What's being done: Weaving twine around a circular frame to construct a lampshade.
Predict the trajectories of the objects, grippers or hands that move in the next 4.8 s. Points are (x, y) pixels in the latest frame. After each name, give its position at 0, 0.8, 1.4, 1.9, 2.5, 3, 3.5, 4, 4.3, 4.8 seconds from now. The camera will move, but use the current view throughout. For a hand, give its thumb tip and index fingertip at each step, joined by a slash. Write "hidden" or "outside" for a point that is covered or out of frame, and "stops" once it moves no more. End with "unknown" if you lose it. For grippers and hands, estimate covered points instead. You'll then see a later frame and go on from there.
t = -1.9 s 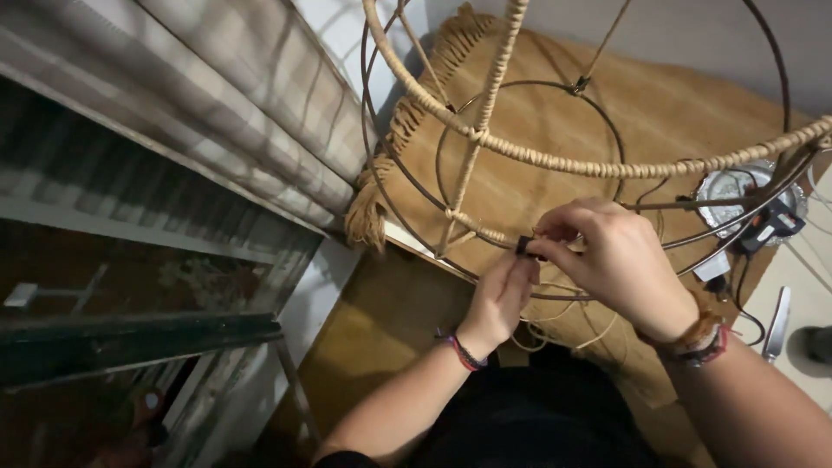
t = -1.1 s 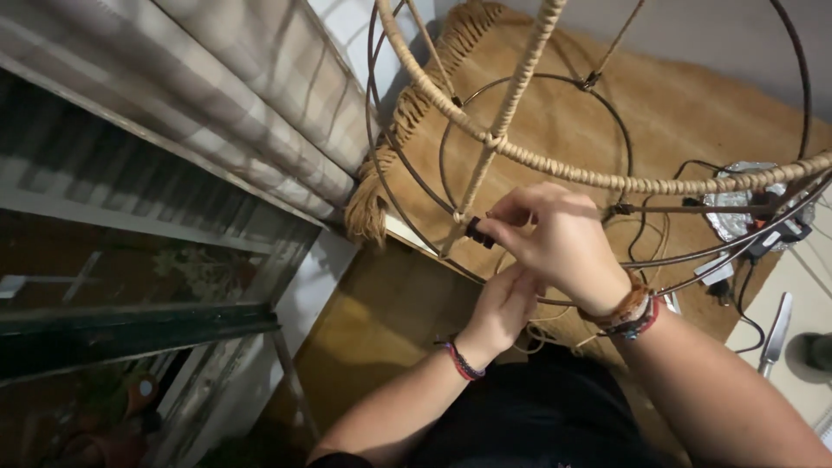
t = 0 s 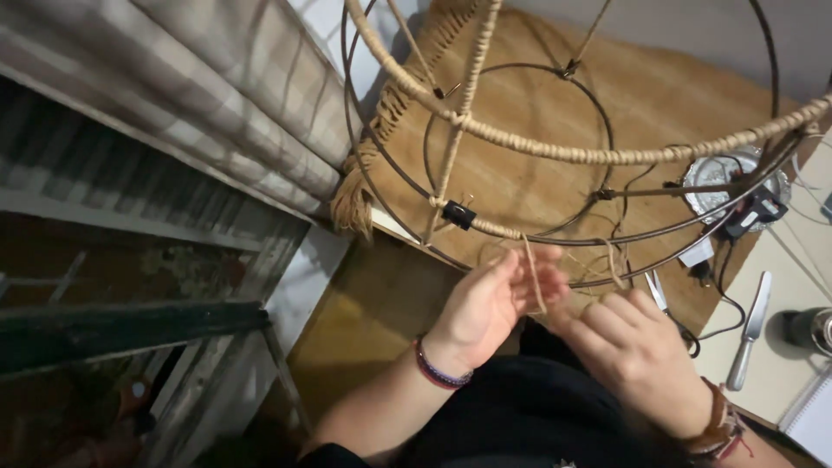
length of tan twine: (537, 289) (533, 328) (575, 244) (587, 248) (521, 252) (529, 307) (527, 226) (565, 270) (606, 307) (539, 298)
left hand: (516, 251)/(554, 250) (552, 255)/(569, 279) (566, 291)/(552, 296) (564, 288)/(537, 292) (553, 293)/(523, 295) (514, 257)/(523, 285) (520, 248)/(511, 225) (525, 241)/(557, 240) (531, 249)/(551, 254) (505, 250)/(517, 273)
right hand: (561, 335)/(562, 320) (561, 326)/(563, 324) (635, 307)/(593, 300) (638, 300)/(598, 293) (757, 283)/(751, 242) (659, 234)/(651, 225) (527, 215)/(535, 214) (646, 344)/(668, 356) (707, 335)/(726, 368) (565, 247)/(551, 233)

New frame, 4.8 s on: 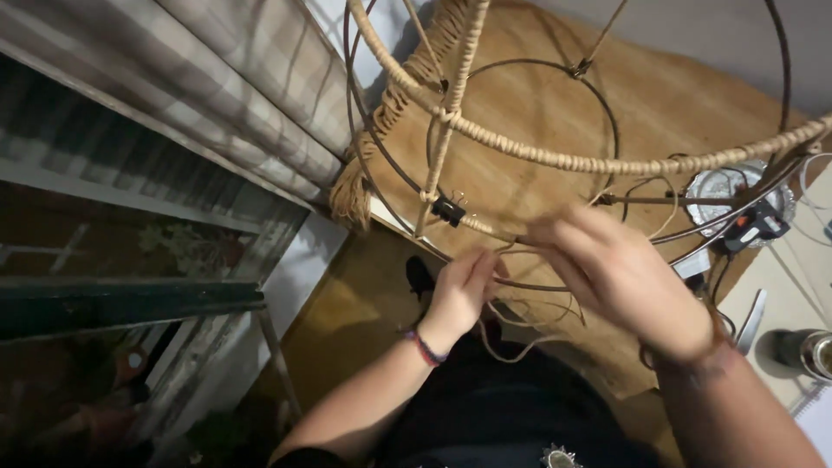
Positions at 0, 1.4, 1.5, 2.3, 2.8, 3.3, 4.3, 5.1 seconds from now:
length of tan twine: (520, 306) (599, 328) (583, 325) (558, 273) (524, 257) (609, 287) (546, 326) (541, 276)
left hand: (493, 255)/(503, 278) (518, 254)/(543, 260) (515, 248)/(540, 252) (508, 225)/(519, 237) (449, 233)/(531, 235) (508, 247)/(514, 254) (475, 242)/(543, 241) (518, 223)/(525, 232)
right hand: (546, 258)/(534, 243) (689, 357)/(687, 374) (670, 350)/(673, 367) (498, 218)/(491, 215) (556, 323)/(560, 311) (688, 321)/(685, 306) (610, 366)/(621, 348) (517, 228)/(504, 221)

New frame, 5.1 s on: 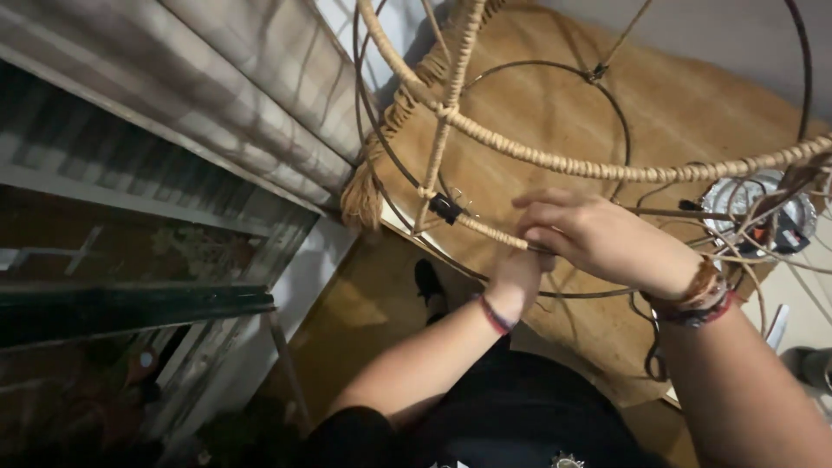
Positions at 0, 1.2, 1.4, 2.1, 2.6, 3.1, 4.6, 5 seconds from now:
length of tan twine: (551, 286) (692, 225) (682, 232) (587, 301) (704, 237) (561, 338) (546, 273) (505, 271)
left hand: (528, 231)/(535, 241) (520, 248)/(536, 261) (534, 242)/(538, 247) (539, 261)/(549, 276) (534, 251)/(539, 261) (495, 253)/(576, 246) (516, 233)/(523, 229) (451, 235)/(519, 237)
right hand: (527, 237)/(514, 229) (533, 234)/(528, 224) (533, 225)/(525, 220) (637, 351)/(631, 326) (527, 230)/(522, 231) (601, 383)/(590, 357) (490, 217)/(494, 214) (524, 329)/(519, 306)

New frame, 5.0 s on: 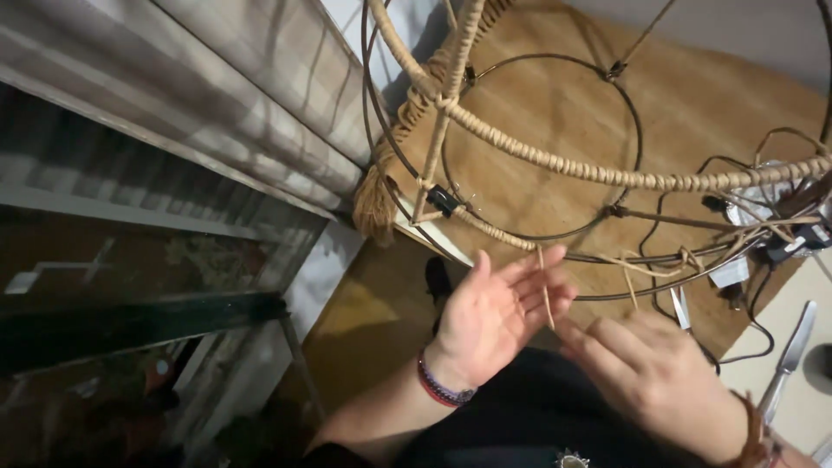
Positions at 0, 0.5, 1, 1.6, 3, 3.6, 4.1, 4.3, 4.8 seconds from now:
black binder clip: (443, 200) (443, 200) (443, 200) (443, 200) (443, 200) (443, 200) (443, 200) (439, 193) (528, 241)
length of tan twine: (546, 292) (536, 252) (551, 234) (542, 278) (544, 266) (575, 267) (633, 261) (619, 262) (561, 277)
left hand: (487, 255)/(558, 255) (525, 260)/(541, 267) (532, 246)/(537, 266) (509, 262)/(561, 256) (529, 252)/(539, 260) (549, 261)/(561, 271) (529, 270)/(526, 276) (529, 279)/(518, 282) (538, 266)/(545, 265)
right hand: (570, 354)/(564, 330) (585, 269)/(558, 257) (557, 236)/(547, 228) (563, 335)/(555, 306) (559, 268)/(565, 261) (568, 315)/(559, 289) (459, 226)/(481, 181) (438, 204)/(465, 194) (542, 248)/(548, 230)

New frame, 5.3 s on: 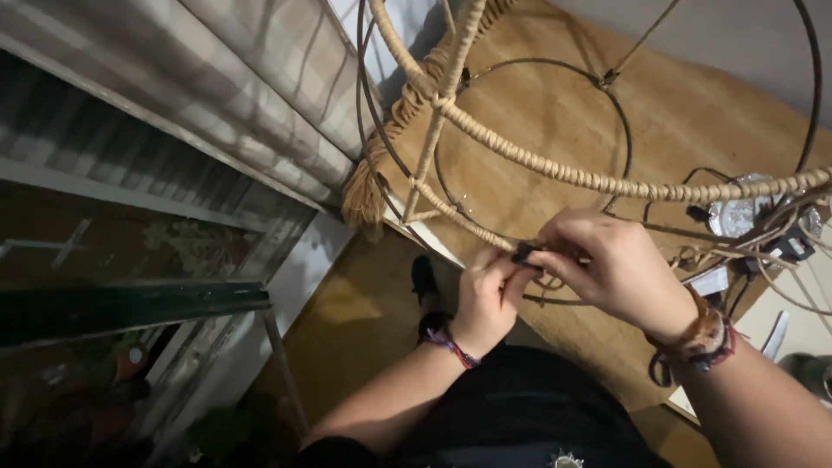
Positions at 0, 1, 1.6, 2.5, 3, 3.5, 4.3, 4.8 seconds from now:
black binder clip: (526, 252) (543, 269) stops
length of tan twine: (549, 281) (633, 307) (605, 321) (617, 333) (618, 307) (660, 254) (648, 349) (624, 319)
left hand: (528, 269)/(534, 269) (584, 403)/(568, 409) (618, 384)/(665, 369) (646, 393)/(687, 387) (628, 391)/(673, 390) (605, 387)/(642, 374) (613, 397)/(661, 392) (655, 351)/(685, 348)
right hand: (530, 263)/(543, 250) (764, 423)/(706, 389) (646, 408)/(632, 409) (624, 401)/(611, 392) (619, 392)/(612, 378) (676, 236)/(679, 240) (707, 432)/(688, 430) (757, 316)/(774, 284)

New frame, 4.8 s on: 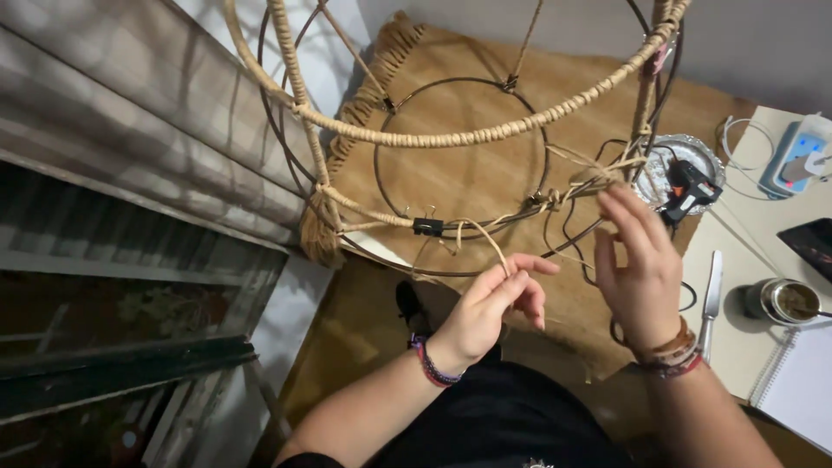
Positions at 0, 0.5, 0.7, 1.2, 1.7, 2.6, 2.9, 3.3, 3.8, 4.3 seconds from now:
length of tan twine: (499, 254) (500, 215) (531, 228) (568, 258) (523, 275) (507, 291) (502, 277) (511, 277) (494, 264) (467, 274)
left hand: (526, 273)/(554, 267) (523, 240)/(540, 249) (543, 243)/(586, 243) (505, 347)/(525, 331) (527, 348)/(551, 326) (516, 338)/(560, 308) (518, 332)/(517, 320) (498, 294)/(527, 279) (390, 287)/(417, 286) (439, 321)/(414, 279)
right hand: (605, 226)/(600, 193) (633, 206)/(631, 211) (571, 319)/(560, 320) (587, 338)/(563, 345) (568, 336)/(548, 345) (547, 366)/(549, 367) (571, 314)/(535, 283) (640, 321)/(625, 322) (588, 301)/(587, 285) (532, 304)/(527, 290)

